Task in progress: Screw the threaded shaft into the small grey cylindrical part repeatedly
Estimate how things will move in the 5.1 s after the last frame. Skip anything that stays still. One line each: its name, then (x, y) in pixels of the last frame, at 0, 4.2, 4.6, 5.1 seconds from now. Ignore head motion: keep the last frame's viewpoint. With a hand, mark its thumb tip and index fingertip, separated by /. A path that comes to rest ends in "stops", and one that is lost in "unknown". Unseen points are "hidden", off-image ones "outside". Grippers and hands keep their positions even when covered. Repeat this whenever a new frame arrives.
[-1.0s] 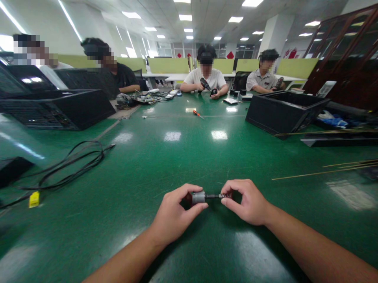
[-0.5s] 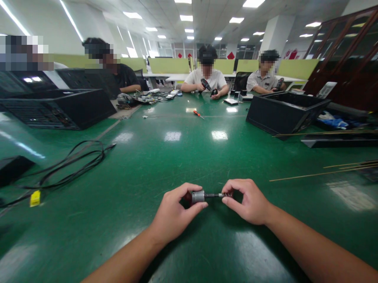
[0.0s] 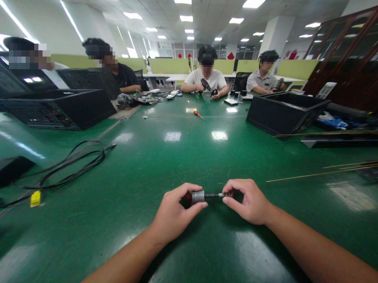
small grey metal cylinder: (198, 197) (188, 204) (204, 199) (205, 200)
dark threaded shaft: (219, 195) (200, 202) (220, 198) (221, 200)
left hand: (204, 204)/(202, 192) (187, 213)/(191, 201) (209, 208)/(212, 193) (211, 210)/(211, 199)
right hand: (225, 200)/(225, 201) (250, 209)/(250, 211) (221, 216)/(216, 197) (218, 213)/(214, 202)

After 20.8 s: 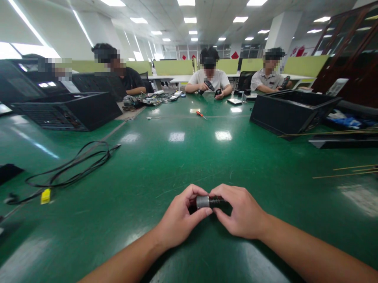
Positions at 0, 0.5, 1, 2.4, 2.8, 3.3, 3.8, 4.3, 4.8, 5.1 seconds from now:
right hand: (217, 210)/(211, 201) (217, 210)/(211, 202) (215, 210)/(211, 206) (216, 211)/(213, 207) stops

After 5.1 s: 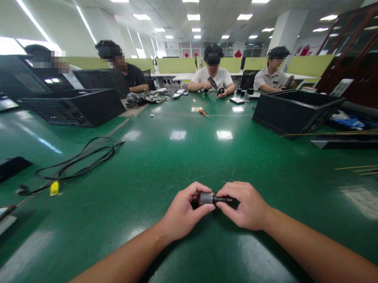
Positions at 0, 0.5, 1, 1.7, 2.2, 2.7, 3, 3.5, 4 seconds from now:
right hand: (219, 205)/(218, 203) (219, 206)/(218, 203) (218, 205)/(219, 203) (219, 206)/(220, 203) (219, 205)/(220, 204) (220, 205)/(221, 202) (221, 205)/(222, 202) (221, 202)/(223, 201) (223, 202)/(226, 202)

